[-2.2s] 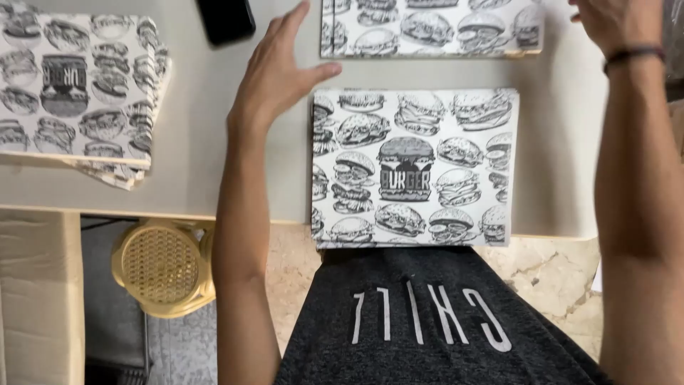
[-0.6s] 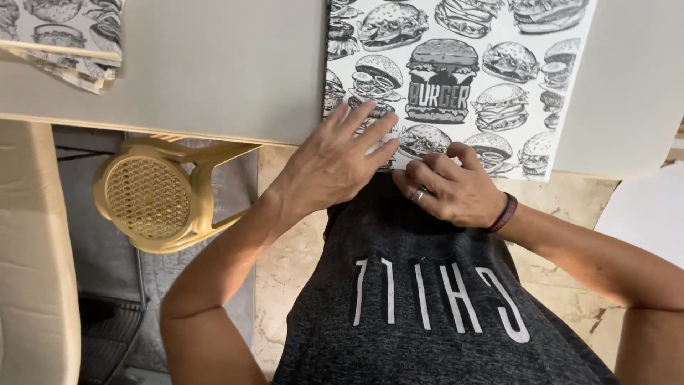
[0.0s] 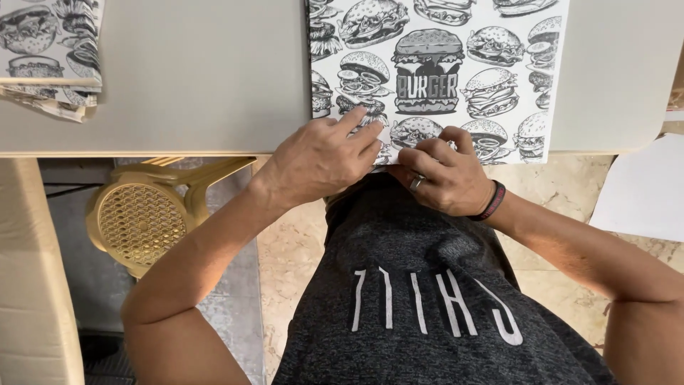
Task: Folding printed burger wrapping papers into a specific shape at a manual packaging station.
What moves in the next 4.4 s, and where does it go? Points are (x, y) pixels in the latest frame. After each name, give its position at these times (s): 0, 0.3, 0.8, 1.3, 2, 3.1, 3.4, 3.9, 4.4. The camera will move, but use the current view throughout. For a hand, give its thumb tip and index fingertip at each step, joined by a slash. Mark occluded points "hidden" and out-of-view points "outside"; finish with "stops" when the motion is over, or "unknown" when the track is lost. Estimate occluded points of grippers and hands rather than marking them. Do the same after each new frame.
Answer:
stack of burger-print papers: (432, 71) (432, 73) (432, 71) (434, 71) (416, 86) (432, 87) (431, 86) (433, 87) (429, 81)
single burger-print paper sheet: hidden hidden hidden (451, 184) hidden (433, 93) (433, 99) (437, 93) (428, 83)
left hand: (367, 148)/(375, 139) (367, 147)/(373, 138) (369, 152)/(364, 146) (367, 148)/(362, 149) (373, 163)/(376, 160) (306, 184)/(315, 169) (333, 183)/(334, 155) (358, 204)/(310, 128) (335, 200)/(296, 117)
right hand: (394, 164)/(410, 179) (393, 168)/(405, 179) (400, 168)/(407, 173) (409, 200)/(412, 205) unknown

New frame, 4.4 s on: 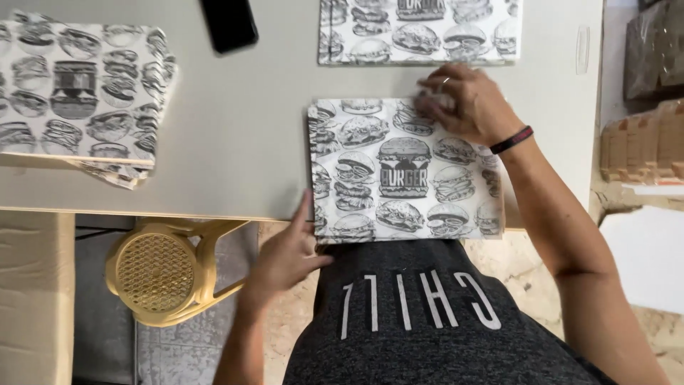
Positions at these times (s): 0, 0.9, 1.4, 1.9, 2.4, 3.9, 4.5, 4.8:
black smartphone: (229, 19) (229, 19) (250, 16) (109, 97) (117, 105) stops
left hand: (330, 261)/(303, 194) (319, 142)/(275, 103) (261, 14)/(242, 3) (87, 56)/(57, 75) (256, 103)/(223, 64) (340, 234)/(327, 206) (342, 241)/(328, 210) (339, 241)/(325, 207)
right hand: (426, 107)/(427, 92) (511, 116)/(510, 114) (540, 93)/(536, 101) (552, 95)/(550, 93) (507, 140)/(521, 118) (477, 241)/(494, 210) (479, 234)/(499, 193) (483, 229)/(500, 194)

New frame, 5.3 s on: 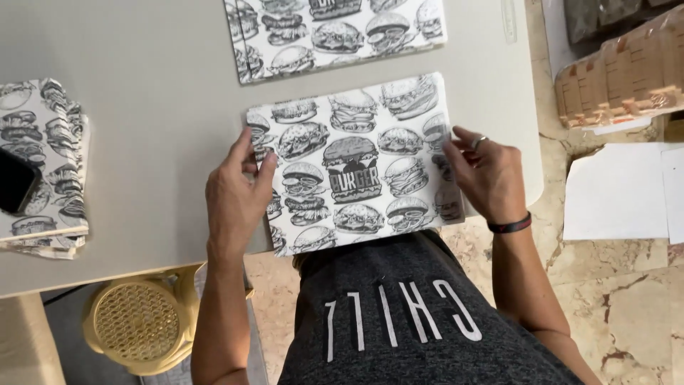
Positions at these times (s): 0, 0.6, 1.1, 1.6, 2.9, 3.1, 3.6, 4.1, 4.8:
left hand: (271, 153)/(246, 130) (274, 126)/(275, 104) (379, 101)/(382, 88) (398, 108)/(391, 78) (380, 99)/(375, 130) (388, 101)/(376, 123) (375, 93)/(373, 125) (385, 102)/(374, 117) (389, 100)/(374, 123)
right hand: (440, 148)/(449, 131) (436, 122)/(439, 102) (437, 93)/(426, 73) (429, 98)/(426, 72) (459, 87)/(435, 66) (441, 99)/(424, 74) (454, 87)/(432, 65) (469, 94)/(438, 66) (451, 93)/(426, 73)

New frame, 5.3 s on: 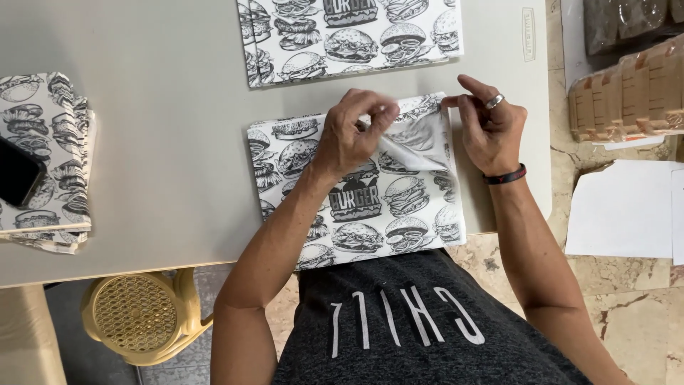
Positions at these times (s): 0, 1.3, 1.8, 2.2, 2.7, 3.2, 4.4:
left hand: (394, 114)/(393, 113) (397, 131)/(395, 135) (399, 136)/(381, 147) (401, 131)/(388, 133) (396, 132)/(391, 128) (392, 126)/(392, 124) (383, 125)/(396, 113)
right hand: (462, 96)/(455, 77) (459, 100)/(453, 76) (458, 100)/(450, 78) (447, 109)/(441, 87) (443, 143)/(437, 119) (444, 142)/(433, 126) (434, 140)/(436, 140)

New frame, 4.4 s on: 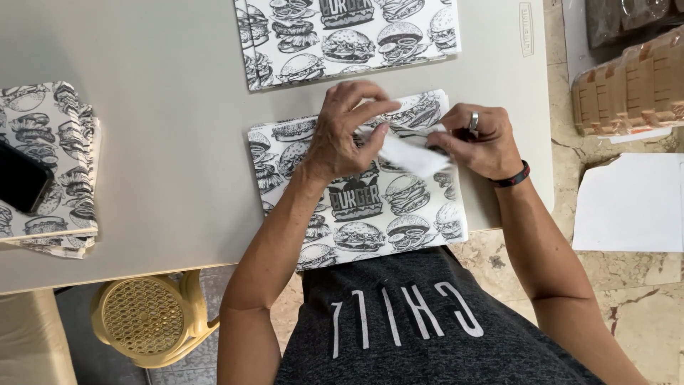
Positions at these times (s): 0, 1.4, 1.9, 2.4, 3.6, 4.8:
left hand: (381, 124)/(394, 111) (381, 116)/(381, 137) (390, 121)/(374, 135) (389, 114)/(378, 142) (391, 117)/(374, 136) (391, 129)/(397, 121)
right hand: (433, 137)/(435, 137) (455, 101)/(444, 84) (449, 108)/(434, 91) (459, 99)/(445, 84) (449, 106)/(434, 89) (432, 126)/(448, 133)

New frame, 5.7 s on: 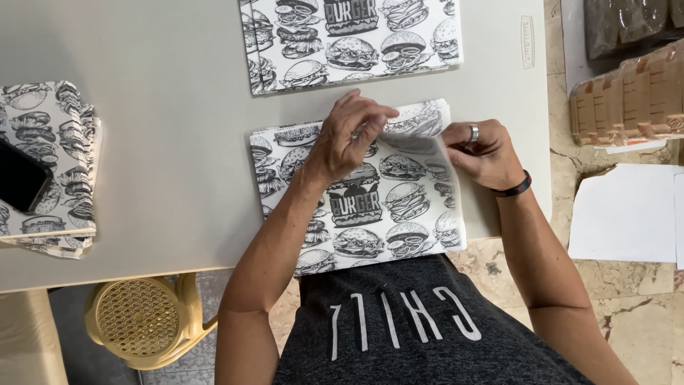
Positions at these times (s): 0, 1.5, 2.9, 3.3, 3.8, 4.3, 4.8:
left hand: (382, 118)/(397, 118) (394, 129)/(378, 149) (392, 124)/(377, 148) (393, 124)/(378, 122) (392, 122)/(375, 143) (389, 119)/(379, 129) (393, 123)/(374, 144)
right hand: (432, 153)/(429, 149) (463, 116)/(454, 98) (452, 119)/(441, 101) (454, 114)/(446, 96) (449, 116)/(439, 98) (460, 112)/(451, 97) (443, 119)/(431, 101)

